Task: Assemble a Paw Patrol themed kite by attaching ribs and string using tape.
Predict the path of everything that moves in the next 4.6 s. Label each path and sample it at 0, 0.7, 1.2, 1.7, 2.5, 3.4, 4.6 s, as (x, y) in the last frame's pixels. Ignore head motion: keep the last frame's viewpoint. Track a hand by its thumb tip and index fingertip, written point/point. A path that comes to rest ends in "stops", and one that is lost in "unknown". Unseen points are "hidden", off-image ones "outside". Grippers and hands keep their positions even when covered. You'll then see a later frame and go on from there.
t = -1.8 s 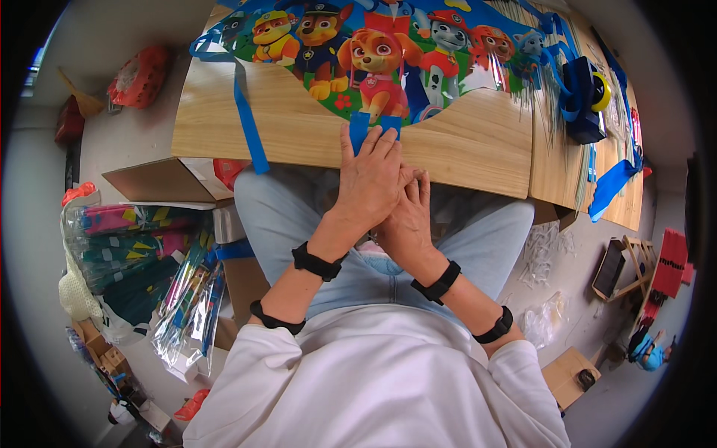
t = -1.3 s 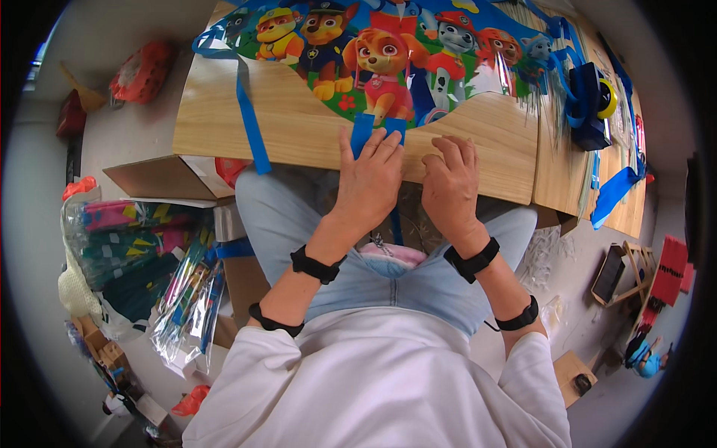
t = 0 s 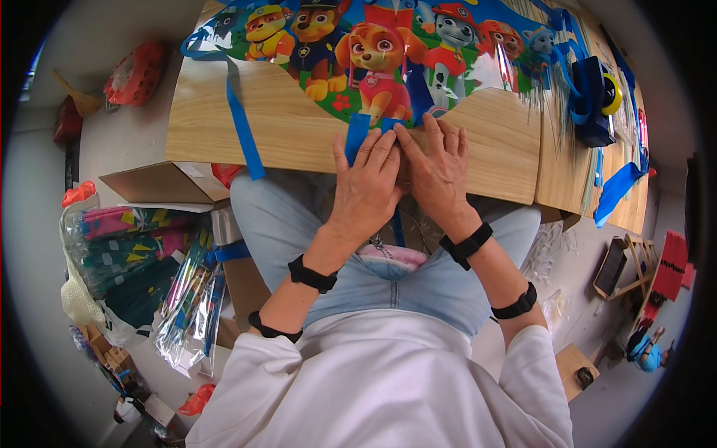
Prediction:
piece of clear tape: hidden hidden hidden hidden (591, 142) (590, 139) (384, 113)
left hand: (401, 187)/(400, 145) (406, 186)/(398, 145) (409, 186)/(397, 142) (394, 189)/(384, 145) (390, 186)/(381, 144) (391, 186)/(382, 144) (411, 191)/(399, 149)
right hand: (409, 163)/(401, 126) (409, 156)/(402, 126) (597, 124)/(601, 124) (608, 122)/(604, 124) (598, 147)/(594, 140) (593, 142)/(593, 143) (398, 115)/(399, 111)

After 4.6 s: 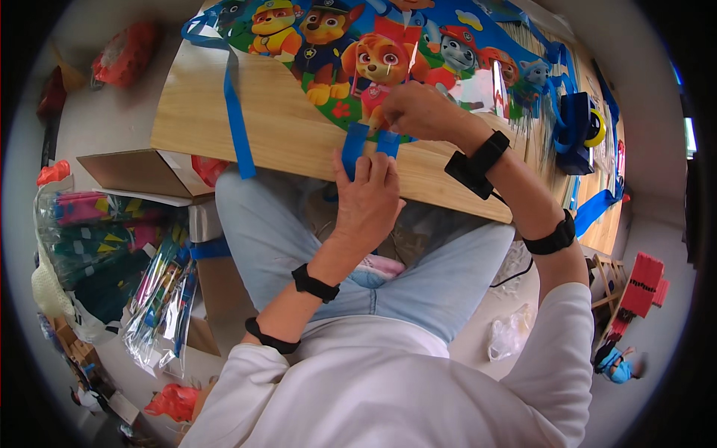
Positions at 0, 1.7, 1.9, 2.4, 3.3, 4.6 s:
left hand: (398, 204)/(392, 162) (397, 206)/(393, 162) (395, 204)/(392, 160) (377, 200)/(373, 158) stops
right hand: (394, 129)/(396, 125) (390, 121)/(405, 116) (459, 95)/(468, 93) (586, 153)/(582, 154) (578, 178)/(570, 176) (571, 166)/(569, 169)

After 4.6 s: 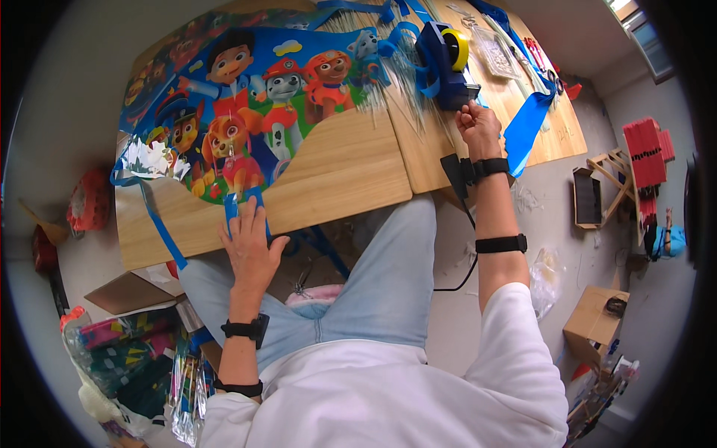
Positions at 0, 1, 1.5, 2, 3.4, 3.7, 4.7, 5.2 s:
Paw Patrol kite sheet: (232, 101) (232, 101) (232, 101) (232, 101) (232, 101) (234, 107) (257, 167) (275, 163)
piece of clear tape: (468, 104) (260, 182) (261, 183) (260, 185) (269, 183) hidden hidden hidden
left hand: (284, 243)/(261, 212) (298, 239)/(271, 207) (299, 240)/(276, 222) (302, 238)/(280, 226) (307, 235)/(286, 219) (282, 237)/(259, 219) (210, 233)/(185, 212) unknown
right hand: (473, 100)/(473, 104) (268, 176)/(270, 171) (266, 182)/(269, 175) (263, 181)/(267, 176) (273, 172)/(285, 161) (277, 185)/(276, 150) (258, 169)/(267, 148) (374, 99)/(397, 81)

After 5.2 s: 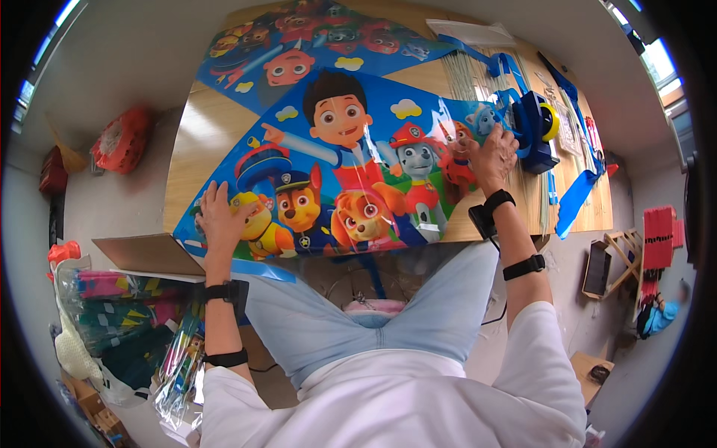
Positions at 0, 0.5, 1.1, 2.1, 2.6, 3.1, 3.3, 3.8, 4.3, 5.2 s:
Paw Patrol kite sheet: (353, 170) (356, 169) (391, 155) (267, 110) (296, 118) (294, 124) (303, 124) (296, 109) (294, 101) (288, 105)
right hand: (469, 142)/(491, 132) (494, 127)/(498, 136) (535, 105)/(524, 107) (412, 155)/(403, 144) (444, 190)/(439, 191) (477, 175)/(485, 178) (479, 140)/(486, 140) (483, 137)/(484, 138) (494, 144)/(494, 144) (495, 147)/(494, 143)

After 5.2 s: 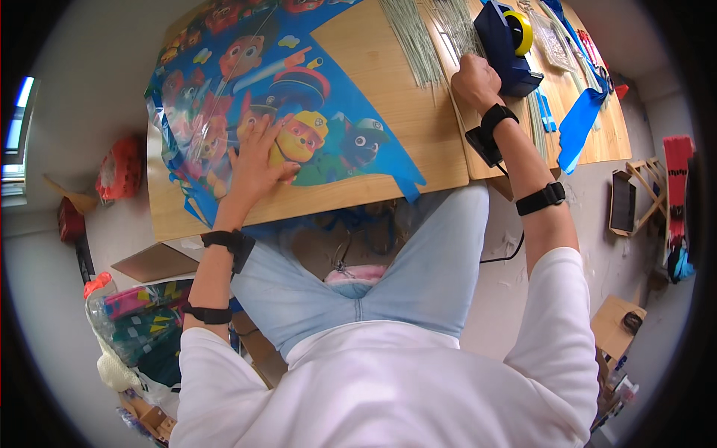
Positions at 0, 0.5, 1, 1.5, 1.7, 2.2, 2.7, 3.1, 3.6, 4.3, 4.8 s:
thin white kite rib: hidden hidden (445, 35) (359, 63) (337, 92) (338, 85) (332, 98) (338, 110) (347, 99) (351, 101) (359, 108)
left hand: (296, 170)/(283, 122) (293, 176)/(286, 122) (296, 178)/(286, 126) (297, 178)/(287, 126) (297, 184)/(286, 133) (322, 128)/(316, 106) (318, 84)/(316, 78) (325, 94)/(322, 89) (335, 90)/(329, 86) (325, 74)/(321, 74) (335, 85)/(331, 82)
right hand: (464, 73)/(463, 69) (463, 78)/(466, 77) (457, 61)/(457, 59) (404, 136)/(408, 141) (384, 164)/(388, 165) (385, 151)/(393, 148) (368, 158)/(374, 162) (377, 168)/(381, 171) (376, 236)/(376, 206) (411, 208)/(417, 179) (411, 209)/(418, 181)

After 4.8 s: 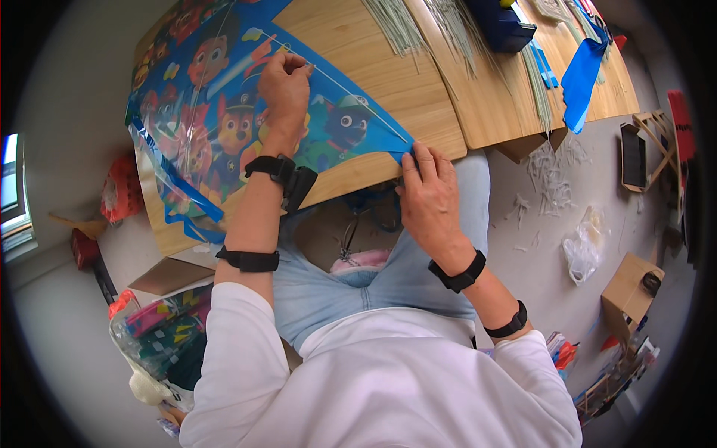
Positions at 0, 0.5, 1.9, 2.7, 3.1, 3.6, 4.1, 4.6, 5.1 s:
thin white kite rib: hidden hidden hidden hidden hidden hidden hidden (437, 9) (451, 31)
left hand: (309, 67)/(304, 65) (309, 68)/(305, 66) (322, 70)/(315, 71) (320, 69)/(314, 70) (321, 70)/(315, 70) (322, 69)/(316, 71) (318, 72)/(312, 72) (319, 88)/(313, 86) (336, 116)/(336, 113)
right hand: (409, 187)/(412, 156) (415, 144)/(420, 138) (416, 143)/(419, 140) (415, 140)/(417, 139) (416, 140)/(418, 138) (416, 140)/(418, 138) (420, 132)/(424, 131) (450, 41)/(452, 40) (475, 76)/(480, 85)

